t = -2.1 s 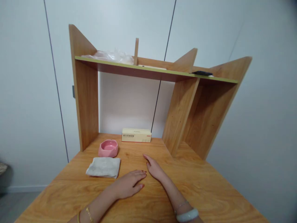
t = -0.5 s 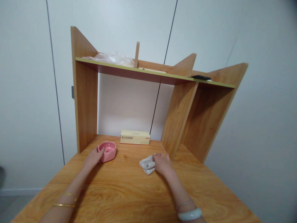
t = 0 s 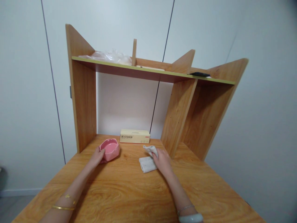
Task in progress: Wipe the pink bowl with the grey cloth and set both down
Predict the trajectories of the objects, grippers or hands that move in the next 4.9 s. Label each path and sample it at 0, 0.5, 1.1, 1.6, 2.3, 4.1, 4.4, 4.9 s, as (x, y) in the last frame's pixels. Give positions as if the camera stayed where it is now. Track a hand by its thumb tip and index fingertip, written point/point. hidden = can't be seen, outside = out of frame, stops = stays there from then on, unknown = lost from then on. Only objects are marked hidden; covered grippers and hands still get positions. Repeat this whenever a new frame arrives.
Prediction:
pink bowl: (110, 150) (125, 155) (126, 157) (127, 157) (133, 158) (133, 155) (132, 156) (133, 159)
grey cloth: (149, 160) (180, 138) (158, 167) (157, 169) (157, 169) (153, 164) (156, 163) (155, 163)
left hand: (106, 148)/(105, 146) (123, 156)/(121, 153) (126, 160)/(121, 151) (130, 163)/(124, 150) (133, 170)/(128, 150) (134, 164)/(128, 151) (133, 166)/(127, 153) (133, 168)/(129, 155)
right hand: (154, 154)/(152, 153) (181, 134)/(181, 134) (140, 158)/(135, 152) (137, 159)/(134, 157) (136, 161)/(146, 150) (139, 157)/(142, 148) (141, 157)/(149, 147) (140, 160)/(147, 149)

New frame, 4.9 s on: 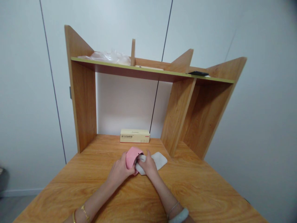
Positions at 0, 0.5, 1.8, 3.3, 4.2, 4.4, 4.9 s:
right hand: (140, 160)/(147, 149) (142, 159)/(146, 145) (142, 158)/(147, 142) (142, 157)/(147, 142) (143, 157)/(151, 144) (140, 159)/(148, 147) (142, 158)/(147, 145)

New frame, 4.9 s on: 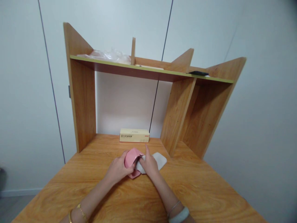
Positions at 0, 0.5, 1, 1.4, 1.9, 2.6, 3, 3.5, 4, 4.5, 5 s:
pink bowl: (133, 161) (131, 158) (133, 161) (133, 158) (132, 157) (133, 164) (135, 155) (134, 159) stops
left hand: (133, 165)/(130, 151) (131, 164)/(127, 152) (132, 166)/(129, 151) (134, 162)/(126, 147) (130, 164)/(127, 149) (130, 166)/(131, 152) (136, 165)/(130, 150) (135, 169)/(131, 154) (132, 164)/(126, 152) (134, 169)/(132, 153) (132, 161)/(126, 148)
right hand: (141, 158)/(147, 144) (141, 158)/(148, 146) (142, 158)/(146, 144) (143, 157)/(147, 144) (142, 157)/(148, 144) (141, 158)/(143, 141) (144, 157)/(148, 145) (144, 157)/(151, 144) (135, 161)/(147, 148) (143, 156)/(148, 141) (142, 157)/(147, 145)

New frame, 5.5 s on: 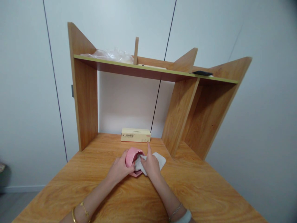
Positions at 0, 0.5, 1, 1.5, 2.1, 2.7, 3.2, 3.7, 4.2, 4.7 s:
pink bowl: (134, 160) (135, 162) (134, 161) (133, 160) (135, 159) (136, 162) (136, 163) (136, 155) (131, 159) (123, 152)
grey cloth: (158, 160) (158, 159) (156, 158) (157, 160) (156, 159) (156, 156) (156, 156) (156, 160) (142, 160) (146, 174)
left hand: (132, 165)/(130, 151) (134, 167)/(133, 152) (135, 161)/(129, 149) (131, 164)/(130, 152) (135, 163)/(127, 147) (134, 167)/(131, 152) (134, 167)/(132, 152) (136, 163)/(128, 147) (128, 158)/(127, 149) (117, 149)/(119, 153)
right hand: (143, 158)/(149, 144) (143, 158)/(149, 143) (144, 158)/(148, 143) (143, 157)/(149, 144) (145, 158)/(149, 146) (144, 157)/(148, 142) (143, 157)/(147, 142) (145, 156)/(150, 144) (144, 152)/(148, 143) (147, 169)/(148, 169)

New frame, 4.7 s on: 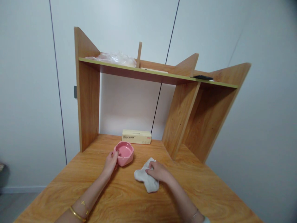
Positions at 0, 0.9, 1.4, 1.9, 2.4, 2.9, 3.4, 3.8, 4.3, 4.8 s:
pink bowl: (124, 154) (148, 154) (161, 157) stops
grey cloth: (147, 177) (127, 200) (127, 200) (127, 200) (132, 200) (144, 201) (147, 201) (124, 203) (123, 206) (130, 206)
left hand: (118, 151)/(120, 155) (127, 153)/(130, 157) (127, 156)/(129, 163) (127, 157)/(130, 164) (128, 157)/(129, 163) (141, 175)/(144, 179) (147, 196)/(152, 193) (127, 163)/(129, 164) stops
right hand: (147, 171)/(148, 171) (156, 153)/(152, 156) (169, 156)/(167, 160) (141, 172)/(144, 174) (161, 177)/(163, 174) (176, 190)/(178, 183) (170, 179)/(176, 171) (129, 199)/(125, 181) (132, 193)/(125, 189) (145, 192)/(142, 188)

